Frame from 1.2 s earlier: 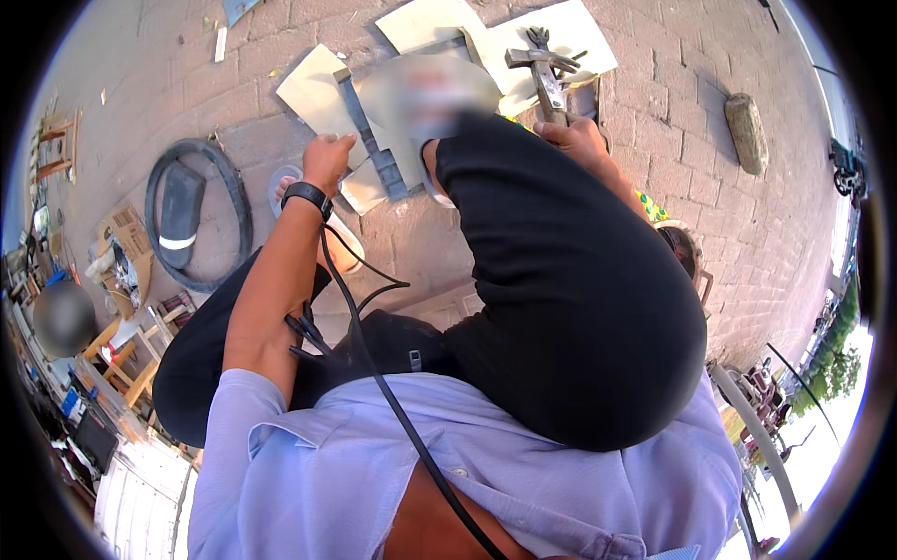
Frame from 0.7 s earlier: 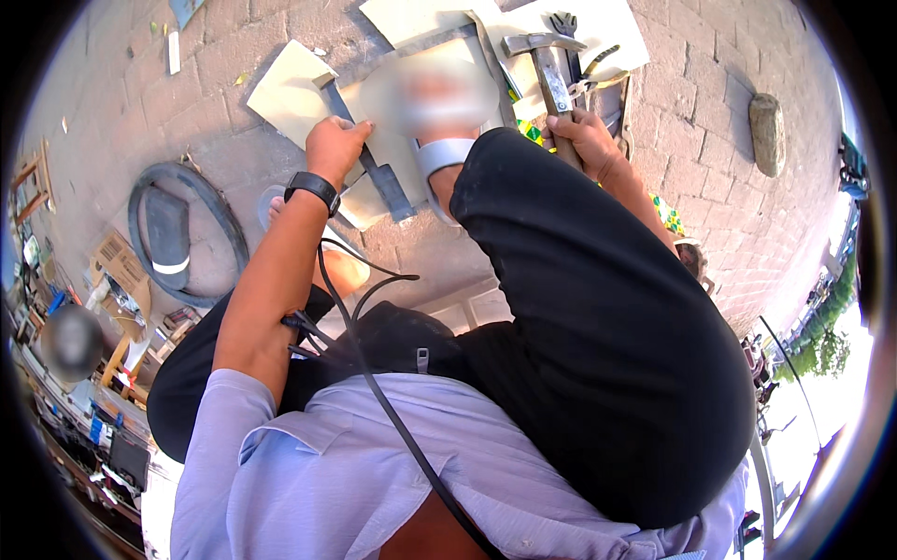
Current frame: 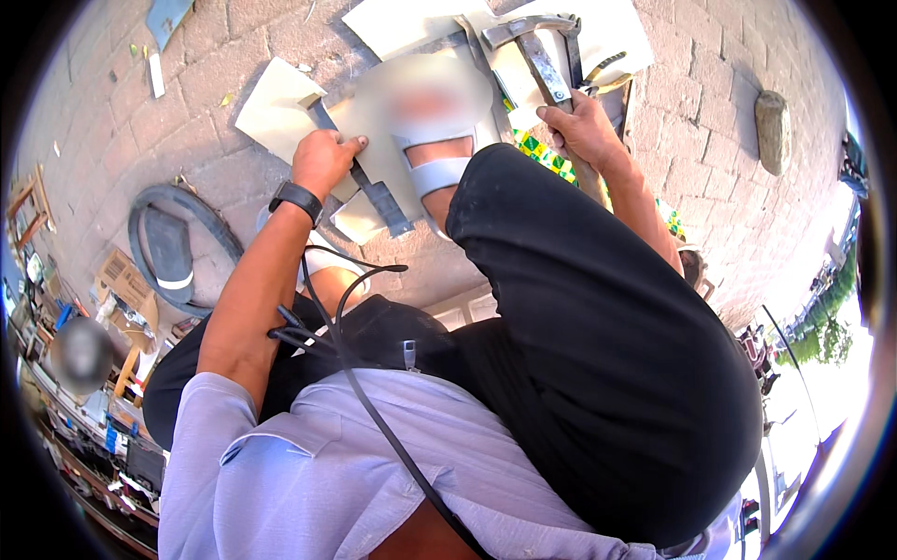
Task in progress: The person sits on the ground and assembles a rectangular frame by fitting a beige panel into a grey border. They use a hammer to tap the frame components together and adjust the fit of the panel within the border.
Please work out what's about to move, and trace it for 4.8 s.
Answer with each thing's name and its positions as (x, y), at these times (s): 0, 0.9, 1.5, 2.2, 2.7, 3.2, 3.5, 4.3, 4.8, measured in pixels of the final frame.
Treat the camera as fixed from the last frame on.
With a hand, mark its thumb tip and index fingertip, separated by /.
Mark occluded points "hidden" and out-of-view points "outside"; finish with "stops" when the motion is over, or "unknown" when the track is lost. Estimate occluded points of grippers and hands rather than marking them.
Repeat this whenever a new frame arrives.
claw hammer: (542, 66) (552, 79) (553, 89) (570, 110) (570, 119) (546, 132) (572, 134) (547, 140) (550, 154)
left hand: (364, 139)/(342, 157) (362, 139)/(343, 157) (361, 138)/(344, 156) (359, 140)/(341, 160) (357, 142)/(343, 159) (356, 145)/(340, 164) (369, 168)/(351, 185) stops
right hand: (540, 107)/(550, 114) (543, 125)/(550, 123) (546, 139)/(552, 133) (555, 157)/(562, 150) (552, 169)/(562, 155) (546, 180)/(553, 160) (557, 180)/(567, 167) (546, 191)/(553, 174) (547, 204)/(553, 184)

